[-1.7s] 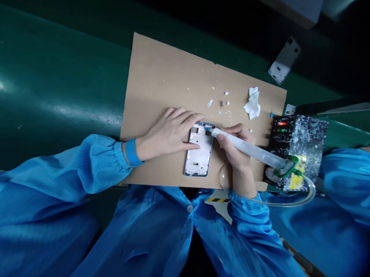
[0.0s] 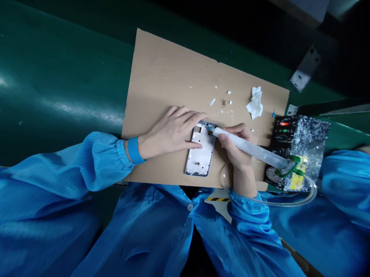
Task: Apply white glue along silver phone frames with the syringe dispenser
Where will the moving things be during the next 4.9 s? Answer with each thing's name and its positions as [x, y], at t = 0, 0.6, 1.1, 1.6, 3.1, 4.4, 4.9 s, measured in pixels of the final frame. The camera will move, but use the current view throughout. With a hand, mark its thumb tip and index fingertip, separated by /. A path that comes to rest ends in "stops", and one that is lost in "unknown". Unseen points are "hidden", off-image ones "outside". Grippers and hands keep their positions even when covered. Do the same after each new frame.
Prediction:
glue syringe dispenser: [253, 151] [253, 150] [253, 150] [252, 149] [254, 148] [263, 146] [261, 145]
silver phone frame: [201, 149] [201, 149] [201, 149] [201, 149] [201, 148] outside outside
right hand: [217, 135]/[223, 135] [217, 135]/[223, 134] [218, 134]/[223, 134] [218, 134]/[223, 133] [222, 132]/[226, 132] [246, 124]/[237, 127] [247, 124]/[239, 126]

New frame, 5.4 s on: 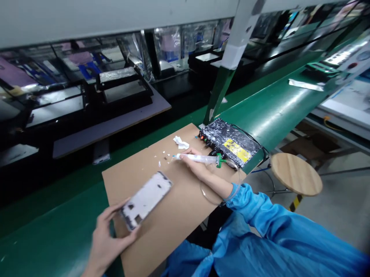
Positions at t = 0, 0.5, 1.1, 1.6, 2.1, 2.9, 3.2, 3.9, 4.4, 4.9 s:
glue syringe dispenser: [198, 158] [199, 160] [195, 167] stops
silver phone frame: [147, 200] [154, 185] [175, 196] stops
left hand: [137, 225]/[125, 198] [145, 192]/[137, 177] [176, 194]/[161, 167] [176, 194]/[163, 169] stops
right hand: [179, 155]/[183, 157] [177, 159]/[183, 158] [175, 173]/[184, 169] stops

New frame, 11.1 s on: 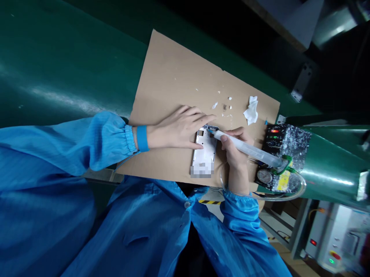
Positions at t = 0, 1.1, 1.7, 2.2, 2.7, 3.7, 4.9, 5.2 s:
glue syringe dispenser: [249, 150] [237, 148] [245, 150] [246, 150] [252, 151] [252, 149] [235, 141] [228, 130]
left hand: [201, 145]/[214, 118] [197, 146]/[215, 116] [195, 146]/[211, 118] [196, 146]/[211, 118] [195, 140]/[205, 108] [191, 108]/[195, 71] [224, 106]/[219, 100] [233, 104]/[229, 103]
right hand: [221, 134]/[223, 137] [215, 136]/[215, 135] [217, 134]/[217, 135] [220, 133]/[219, 135] [232, 132]/[227, 134] [253, 132]/[252, 125] [235, 132]/[238, 137] [228, 127]/[232, 125]

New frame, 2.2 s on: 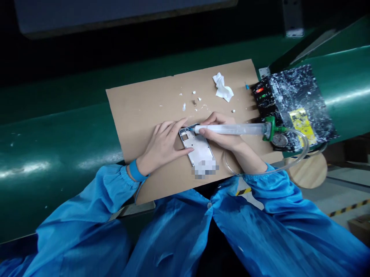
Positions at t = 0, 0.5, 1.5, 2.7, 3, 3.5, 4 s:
glue syringe dispenser: [233, 129] [239, 127] [244, 123] [226, 123] [217, 117] [217, 121] [220, 120]
crumpled white tissue: [223, 87] [223, 87] [223, 87] [223, 87] [223, 87] [223, 99] [229, 98]
left hand: [192, 149]/[188, 119] [187, 144]/[178, 114] [166, 122]/[153, 93] [194, 102]/[191, 97] [205, 92]/[204, 92] [216, 96]/[213, 100] [219, 95]/[214, 98]
right hand: [197, 130]/[203, 129] [206, 123]/[210, 124] [231, 109]/[231, 101] [220, 116]/[227, 119] [213, 114]/[216, 110] [213, 113]/[215, 108] [214, 112]/[216, 106]

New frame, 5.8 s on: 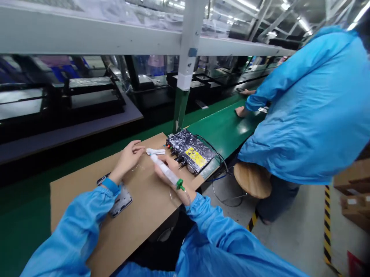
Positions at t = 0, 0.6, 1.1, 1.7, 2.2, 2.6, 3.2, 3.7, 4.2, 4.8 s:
glue syringe dispenser: hidden [170, 170] [168, 169] [171, 169] [169, 169] [167, 171] [168, 171] [151, 176] [154, 184] [153, 187]
silver phone frame: [116, 195] [107, 195] [99, 197] [31, 166] stops
silver phone frame: hidden outside outside outside outside outside [120, 194] [134, 212] [137, 212] [137, 212]
left hand: [144, 149]/[141, 143] [122, 181]/[101, 168] [136, 194]/[109, 178] [25, 177]/outside outside outside [116, 198]/[122, 178] [140, 205]/[127, 191] stops

